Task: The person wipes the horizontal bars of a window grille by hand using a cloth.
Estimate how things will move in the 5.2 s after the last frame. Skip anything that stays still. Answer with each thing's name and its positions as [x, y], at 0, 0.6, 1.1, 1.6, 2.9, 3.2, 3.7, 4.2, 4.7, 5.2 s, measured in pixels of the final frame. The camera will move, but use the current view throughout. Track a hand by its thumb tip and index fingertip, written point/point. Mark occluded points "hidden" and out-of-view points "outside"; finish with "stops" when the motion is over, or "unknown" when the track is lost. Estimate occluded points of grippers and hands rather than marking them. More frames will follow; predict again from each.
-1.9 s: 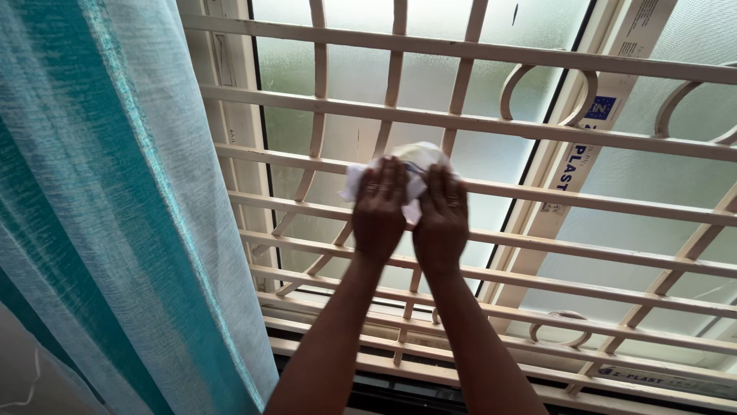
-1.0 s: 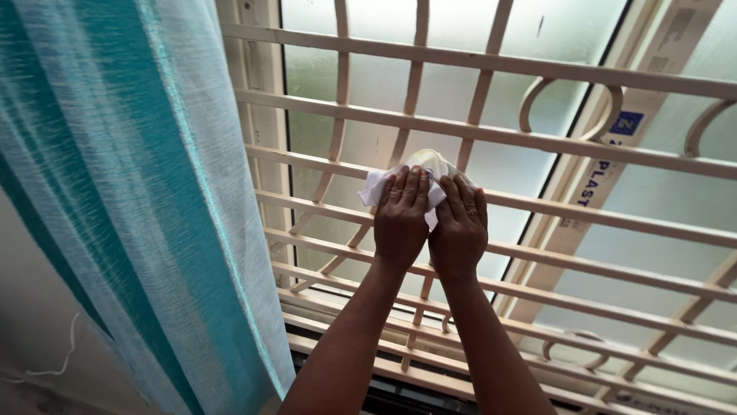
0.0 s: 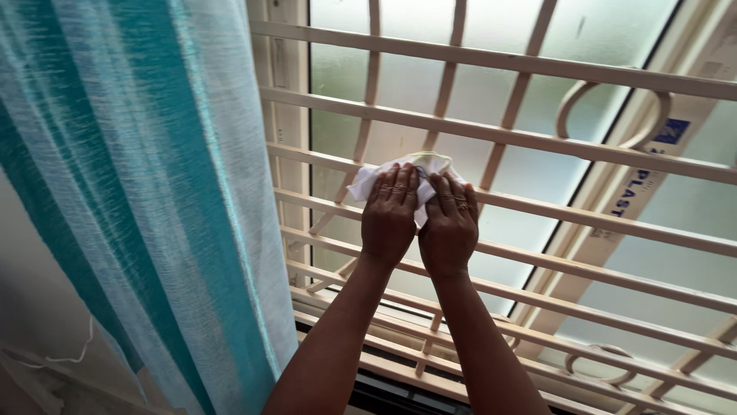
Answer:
white cleaning cloth: [415, 180] [392, 175] [361, 170] [327, 164] [333, 208] [334, 206] [361, 214] [387, 224] [402, 232] [417, 233]
left hand: [409, 198]/[415, 171] [385, 194]/[391, 168] [353, 184]/[358, 158] [314, 178]/[319, 153] [321, 226]/[330, 198] [324, 218]/[329, 195] [353, 227]/[359, 207] [381, 238]/[387, 218] [393, 246]/[402, 226] [410, 246]/[418, 227]
right hand: [426, 199]/[426, 186] [403, 194]/[404, 179] [369, 185]/[370, 175] [337, 180]/[335, 165] [346, 220]/[342, 218] [346, 219]/[340, 216] [375, 228]/[368, 222] [404, 240]/[397, 231] [422, 248]/[414, 235] [436, 246]/[431, 236]

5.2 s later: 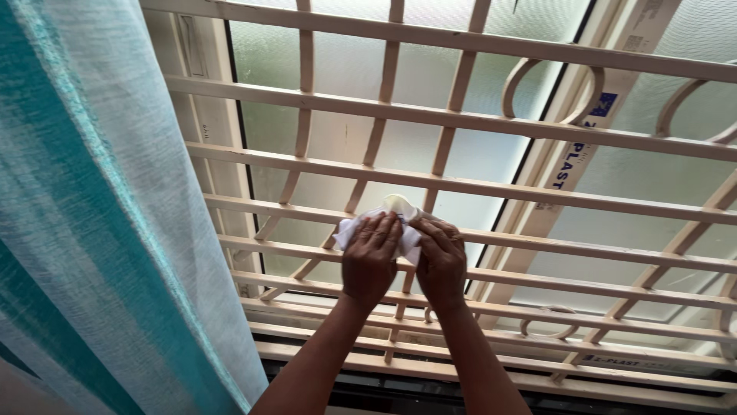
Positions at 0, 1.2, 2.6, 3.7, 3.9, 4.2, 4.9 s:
white cleaning cloth: [398, 225] [443, 233] [443, 229] [441, 230] [451, 230] [456, 231] [478, 230]
left hand: [391, 239]/[398, 219] [439, 245]/[442, 227] [437, 235]/[442, 219] [439, 245]/[441, 224] [450, 241]/[451, 221] [454, 247]/[457, 225] [484, 241]/[483, 222]
right hand: [419, 236]/[413, 227] [466, 244]/[459, 234] [459, 238]/[455, 225] [456, 242]/[455, 229] [467, 239]/[464, 229] [477, 243]/[471, 232] [498, 241]/[496, 234]

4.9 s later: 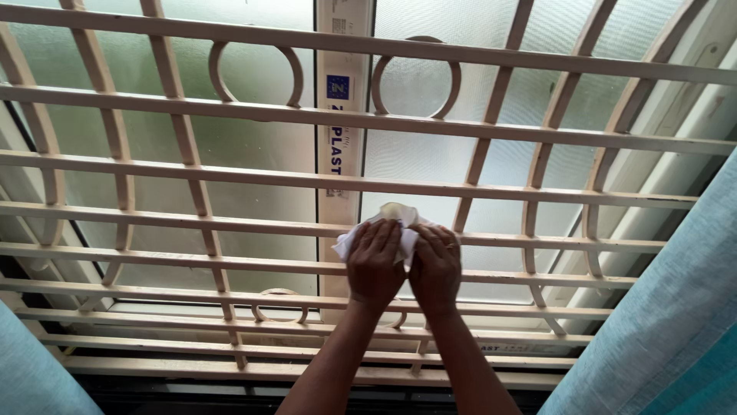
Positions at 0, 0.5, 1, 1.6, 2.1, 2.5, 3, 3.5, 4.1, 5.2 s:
white cleaning cloth: [395, 231] [429, 229] [435, 234] [474, 235] [501, 232] [501, 235] [516, 238] [516, 239] [552, 239] [641, 236]
left hand: [402, 241]/[400, 222] [428, 243]/[433, 223] [430, 248]/[435, 228] [465, 247]/[478, 230] [497, 247]/[507, 232] [496, 250]/[506, 234] [512, 251]/[523, 235] [507, 252]/[523, 234] [548, 255]/[562, 240] [639, 252]/[646, 233]
right hand: [414, 240]/[412, 234] [450, 239]/[445, 233] [455, 247]/[446, 242] [496, 246]/[488, 234] [524, 248]/[515, 236] [521, 247]/[515, 238] [539, 250]/[530, 238] [538, 244]/[534, 236] [573, 250]/[571, 243] [676, 251]/[662, 235]

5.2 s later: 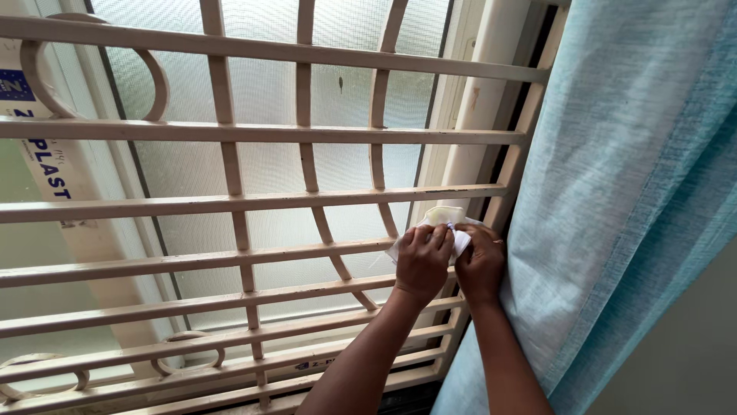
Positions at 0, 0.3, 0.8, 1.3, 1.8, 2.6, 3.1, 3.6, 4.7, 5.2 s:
white cleaning cloth: [444, 232] [451, 241] [432, 268] [437, 269] [410, 280] [350, 286] [318, 293] [277, 305] [227, 306] [184, 315]
left hand: [445, 246]/[448, 229] [454, 255]/[458, 240] [438, 281]/[437, 268] [438, 289]/[439, 270] [409, 292]/[412, 278] [346, 302]/[351, 285] [313, 313]/[319, 292] [271, 319]/[280, 298] [221, 323]/[223, 300] [182, 325]/[178, 304]
right hand: [468, 241]/[457, 229] [470, 249]/[466, 245] [454, 281]/[444, 265] [453, 281]/[448, 266] [427, 292]/[421, 275] [367, 299]/[363, 285] [335, 309]/[327, 292] [299, 316]/[294, 300] [250, 319]/[246, 302] [211, 323]/[204, 310]

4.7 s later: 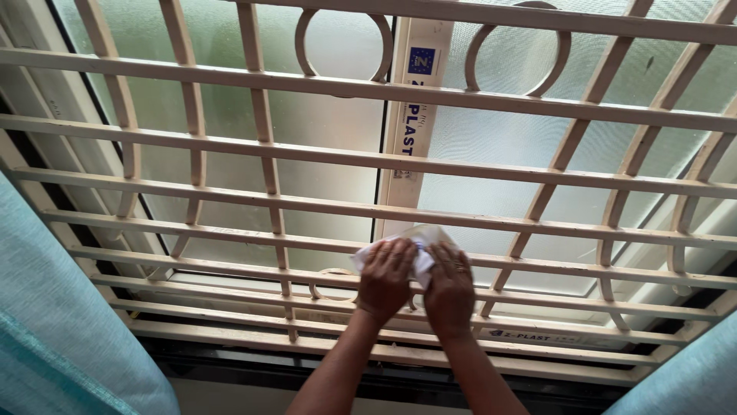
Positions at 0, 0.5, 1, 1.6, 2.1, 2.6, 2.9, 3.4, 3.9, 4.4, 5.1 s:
white cleaning cloth: [415, 250] [381, 249] [361, 246] [409, 252] [417, 248] [402, 246] [419, 246] [402, 246] [390, 245] [365, 242] [272, 235]
left hand: [408, 263]/[412, 244] [379, 257]/[377, 238] [353, 258]/[355, 238] [404, 263]/[406, 243] [415, 257]/[415, 239] [395, 252]/[396, 233] [409, 253]/[414, 234] [398, 258]/[401, 239] [387, 258]/[389, 237] [361, 258]/[365, 239] [264, 248]/[267, 227]
right hand: [432, 267]/[430, 250] [401, 261]/[396, 248] [381, 267]/[374, 246] [426, 263]/[425, 250] [437, 261]/[432, 249] [419, 254]/[416, 243] [432, 254]/[433, 241] [416, 260]/[413, 245] [406, 257]/[403, 244] [379, 261]/[376, 242] [283, 252]/[278, 235]

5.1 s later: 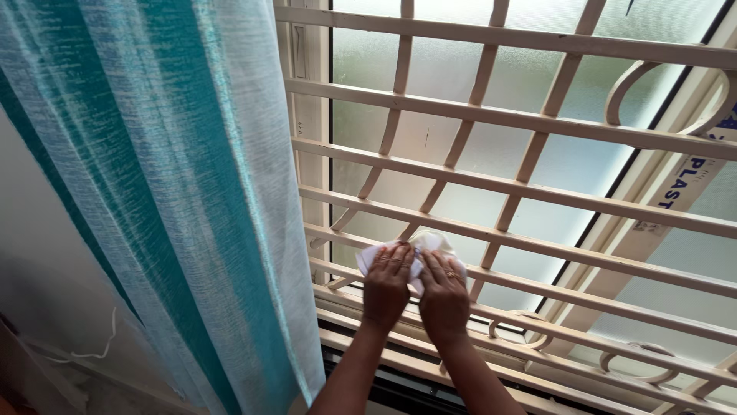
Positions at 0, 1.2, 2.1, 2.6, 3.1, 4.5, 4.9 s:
white cleaning cloth: [415, 256] [430, 239] [477, 229] [485, 233] [505, 240] [576, 257] [599, 260]
left hand: [405, 267]/[411, 248] [420, 249]/[429, 230] [475, 239]/[476, 217] [480, 248]/[486, 228] [506, 248]/[504, 230] [579, 271]/[582, 250] [593, 276]/[604, 256]
right hand: [424, 274]/[421, 258] [440, 260]/[439, 250] [493, 248]/[487, 236] [500, 250]/[499, 237] [522, 255]/[522, 241] [597, 276]/[596, 260] [618, 283]/[617, 263]

